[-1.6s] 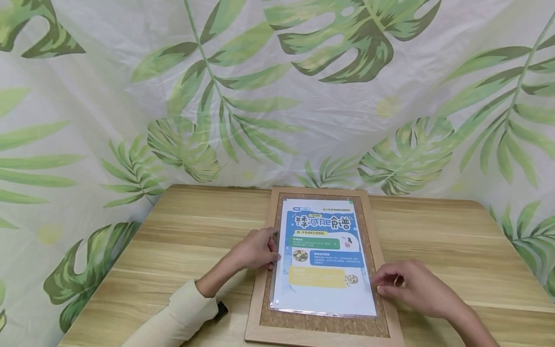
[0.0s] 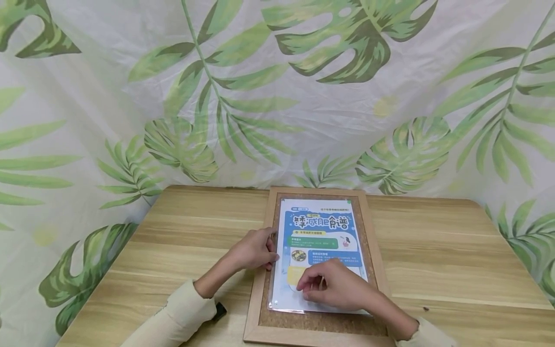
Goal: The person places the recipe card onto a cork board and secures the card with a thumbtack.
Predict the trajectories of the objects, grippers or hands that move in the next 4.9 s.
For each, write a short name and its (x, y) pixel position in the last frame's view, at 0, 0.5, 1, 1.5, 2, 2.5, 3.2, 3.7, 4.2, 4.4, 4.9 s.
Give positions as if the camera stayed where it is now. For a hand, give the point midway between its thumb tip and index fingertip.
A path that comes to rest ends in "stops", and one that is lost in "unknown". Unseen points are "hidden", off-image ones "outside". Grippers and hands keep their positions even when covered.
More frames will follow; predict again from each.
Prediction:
right hand: (291, 294) (275, 301) (265, 303) stops

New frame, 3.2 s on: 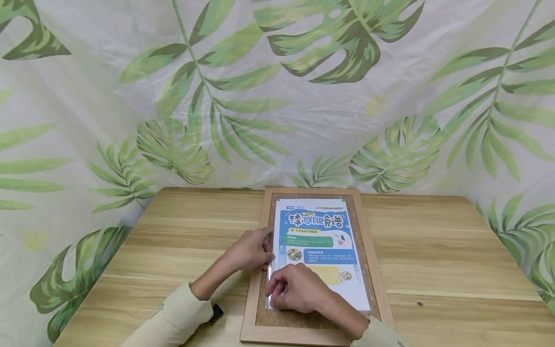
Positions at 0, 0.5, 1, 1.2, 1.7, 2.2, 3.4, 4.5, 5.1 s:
right hand: (262, 299) (262, 299) (261, 299) (261, 298) (261, 299) (274, 298) (333, 298) (383, 290) (399, 291)

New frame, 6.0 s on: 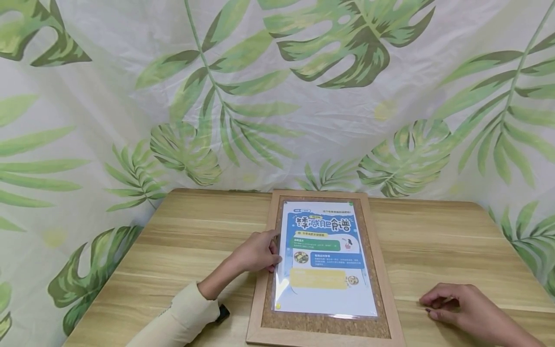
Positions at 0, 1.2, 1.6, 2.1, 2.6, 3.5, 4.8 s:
dark thumbtack: (428, 309) (422, 309) (409, 302) (385, 291) (373, 290) (373, 298) hidden
right hand: (413, 306) (406, 307) (396, 301) (373, 291) (360, 289) (358, 296) (353, 303)

